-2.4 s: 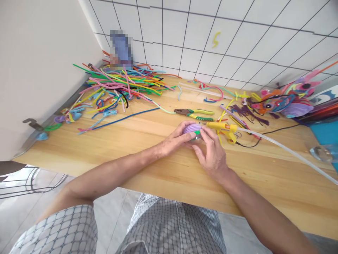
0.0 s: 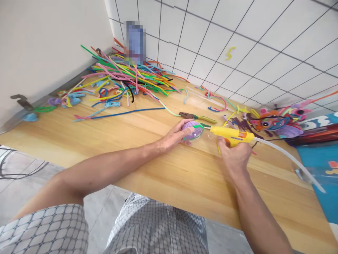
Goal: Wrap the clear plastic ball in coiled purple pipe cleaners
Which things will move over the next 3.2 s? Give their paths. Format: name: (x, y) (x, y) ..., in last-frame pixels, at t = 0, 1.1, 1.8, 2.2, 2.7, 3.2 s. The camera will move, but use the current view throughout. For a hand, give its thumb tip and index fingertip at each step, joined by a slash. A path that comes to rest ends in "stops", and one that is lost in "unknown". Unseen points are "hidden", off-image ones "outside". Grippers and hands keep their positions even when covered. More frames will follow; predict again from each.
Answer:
right hand: (219, 137)/(223, 142) (220, 141)/(224, 145) (221, 142)/(225, 146) stops

